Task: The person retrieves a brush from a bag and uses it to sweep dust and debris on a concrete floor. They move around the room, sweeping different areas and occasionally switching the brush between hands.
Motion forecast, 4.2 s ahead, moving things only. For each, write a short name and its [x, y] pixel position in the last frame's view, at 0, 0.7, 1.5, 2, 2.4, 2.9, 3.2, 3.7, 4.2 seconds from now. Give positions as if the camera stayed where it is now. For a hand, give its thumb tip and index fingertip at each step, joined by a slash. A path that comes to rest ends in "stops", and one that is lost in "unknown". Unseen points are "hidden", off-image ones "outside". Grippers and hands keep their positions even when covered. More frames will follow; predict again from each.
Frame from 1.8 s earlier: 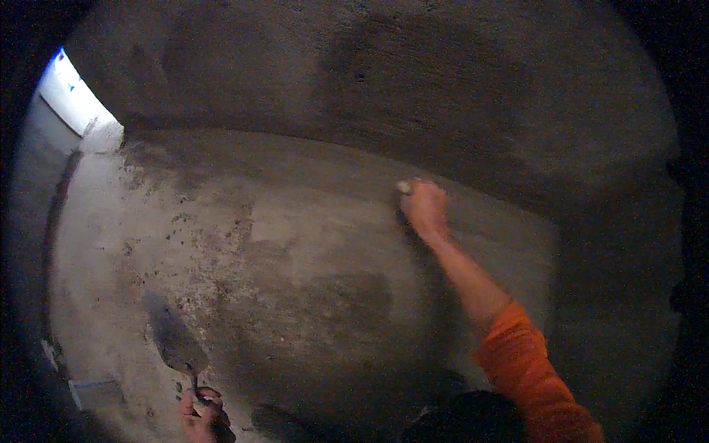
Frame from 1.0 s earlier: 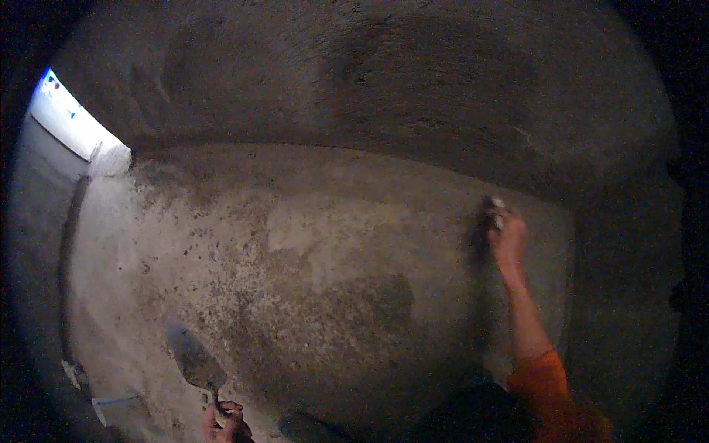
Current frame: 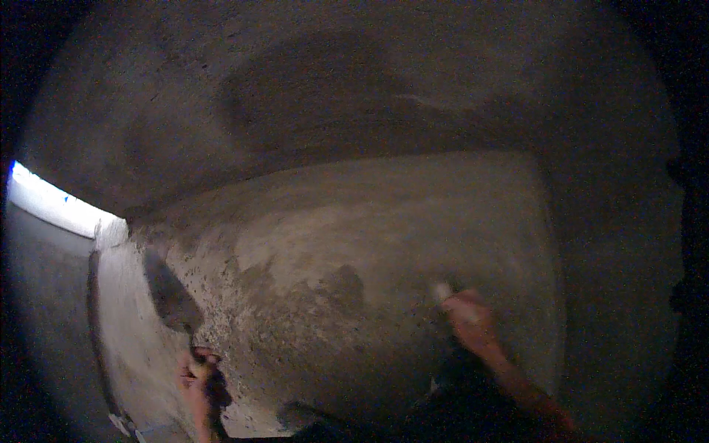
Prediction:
wooden-handled paintbrush: [445, 293] [442, 287] [323, 246] [300, 306] stops
pointed steel trowel: [181, 310] [117, 290] [105, 304] [116, 284] [223, 243] [340, 184] [333, 176] [327, 175] [326, 173]
left hand: [206, 362]/[201, 358] [148, 328]/[148, 316] [145, 353]/[139, 351] [128, 320]/[143, 308] [234, 280]/[257, 271] [239, 314]/[250, 309] [262, 386]/[272, 393] [274, 407]/[281, 413] [274, 405]/[280, 411]
right hand: [455, 315]/[450, 309] [435, 305]/[431, 299] [324, 273]/[316, 264] [302, 289]/[307, 274] [253, 302]/[258, 274] [369, 198]/[371, 186] [363, 190]/[360, 177] [358, 188]/[354, 176] [355, 187]/[353, 175]

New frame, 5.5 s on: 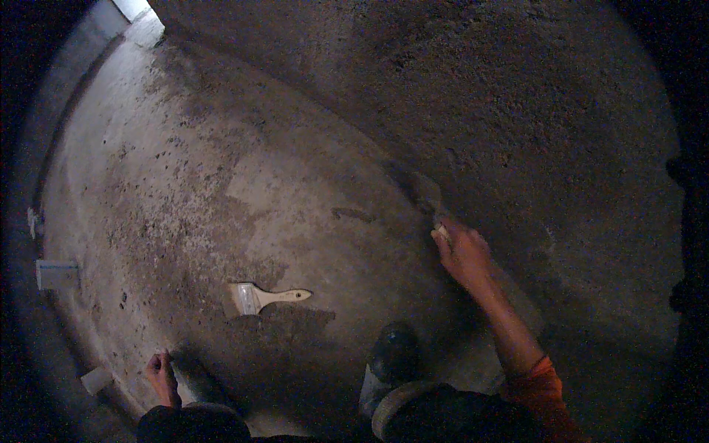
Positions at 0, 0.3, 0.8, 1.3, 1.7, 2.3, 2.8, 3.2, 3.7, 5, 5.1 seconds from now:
pointed steel trowel: [422, 194] [431, 206] [448, 218] [425, 194] [458, 243] [388, 179] [458, 245] [468, 242] [461, 232] [423, 199] [415, 194]
right hand: [438, 236]/[443, 222] [443, 248]/[448, 235] [464, 264]/[468, 248] [440, 238]/[444, 222] [473, 282]/[478, 264] [389, 216]/[396, 201] [474, 283]/[472, 277] [482, 286]/[485, 274] [476, 280]/[481, 266] [441, 242]/[444, 228] [437, 237]/[440, 223]

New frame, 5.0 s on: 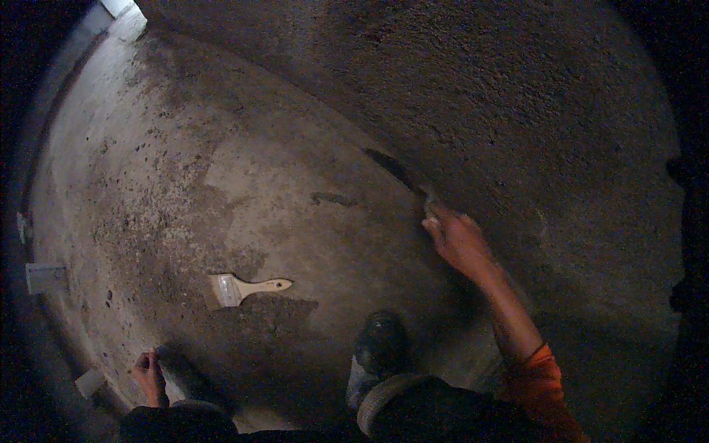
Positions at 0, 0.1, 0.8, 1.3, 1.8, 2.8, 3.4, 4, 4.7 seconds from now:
pointed steel trowel: [410, 179] [402, 175] [450, 220] [459, 228] [441, 208] [425, 206] [446, 219] [449, 211] [439, 207]
left hand: [151, 349]/[156, 363] [150, 349]/[156, 363] [149, 341]/[155, 354] [151, 341]/[156, 353] [151, 344]/[157, 356] [146, 345]/[148, 350] [146, 343]/[150, 350] [152, 345]/[156, 355] [154, 341]/[159, 351]
right hand: [429, 224]/[433, 209] [425, 218]/[428, 204] [469, 262]/[473, 248] [476, 269]/[479, 255] [458, 261]/[463, 245] [432, 256]/[437, 241] [461, 258]/[461, 259] [467, 257]/[470, 245] [457, 258]/[462, 245]

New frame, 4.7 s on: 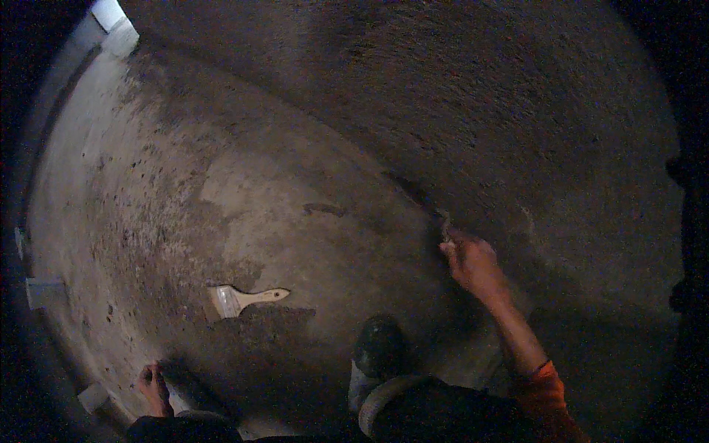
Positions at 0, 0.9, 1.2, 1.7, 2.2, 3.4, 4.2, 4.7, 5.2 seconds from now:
pointed steel trowel: [425, 200] [407, 211] [393, 216] [386, 172] [390, 176] [394, 213] [445, 254] [444, 268] [377, 262]
left hand: [154, 363]/[160, 374] [148, 361]/[152, 371] [147, 363]/[152, 375] [144, 364]/[147, 376] [144, 365]/[148, 377] [139, 359]/[139, 365] [150, 351]/[152, 357] stops
right hand: [450, 246]/[453, 235] [423, 261]/[430, 252] [412, 263]/[420, 251] [400, 219]/[408, 208] [398, 223]/[403, 218] [404, 255]/[407, 250] [453, 293]/[456, 285] [450, 306]/[453, 297] [393, 302]/[390, 285]

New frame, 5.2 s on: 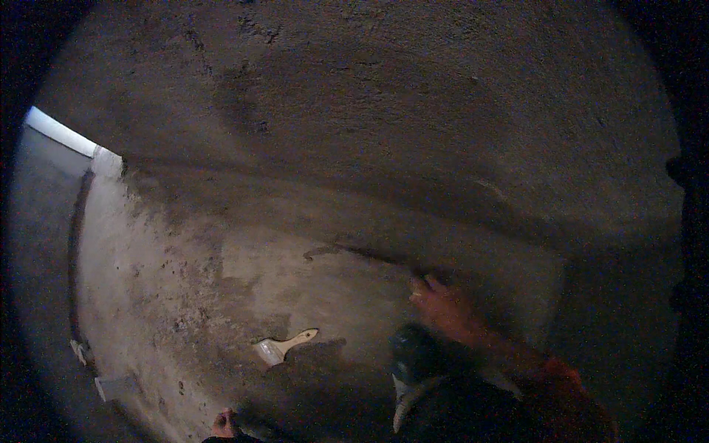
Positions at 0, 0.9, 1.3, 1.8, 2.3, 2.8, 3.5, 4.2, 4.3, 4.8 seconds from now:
pointed steel trowel: [390, 261] [366, 251] [319, 283] [325, 294] [301, 306] [323, 273] [348, 324] [400, 288] [457, 283] [478, 310]
left hand: [224, 406]/[230, 409] [230, 410]/[232, 415] [215, 424]/[222, 429] outside [222, 439]/[220, 439] [242, 434]/[243, 436] [242, 427]/[244, 429] [247, 426]/[249, 419] stops
right hand: [421, 296]/[413, 280] [382, 317]/[379, 297] [341, 313]/[341, 292] [342, 320]/[347, 295] [307, 338]/[319, 328] [326, 299]/[339, 289] [318, 343]/[327, 346] [406, 333]/[416, 315] [457, 323]/[468, 315] [344, 349]/[334, 338]

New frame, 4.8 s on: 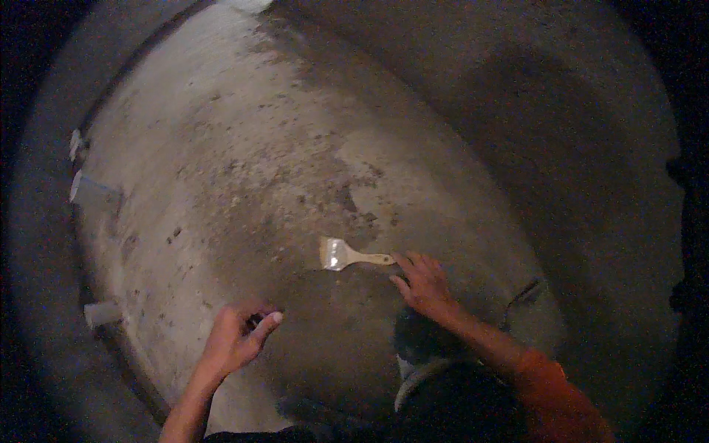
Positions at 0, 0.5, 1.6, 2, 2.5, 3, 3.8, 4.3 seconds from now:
wooden-handled paintbrush: [354, 256] [342, 257] [326, 260] [323, 273] [338, 320] [381, 331] [320, 284] [336, 322]
left hand: [275, 319]/[269, 317] [248, 313]/[246, 313] [223, 332]/[224, 333] [225, 333]/[227, 332] [211, 330]/[215, 327] [208, 325]/[211, 323] [206, 341]/[210, 334] [186, 339]/[193, 334]
right hand: [405, 283]/[406, 268] [348, 263]/[345, 254] [339, 297]/[335, 294] [319, 290]/[316, 286] [339, 333]/[332, 329] [388, 345]/[379, 345] [317, 303]/[315, 303] [336, 337]/[330, 335]

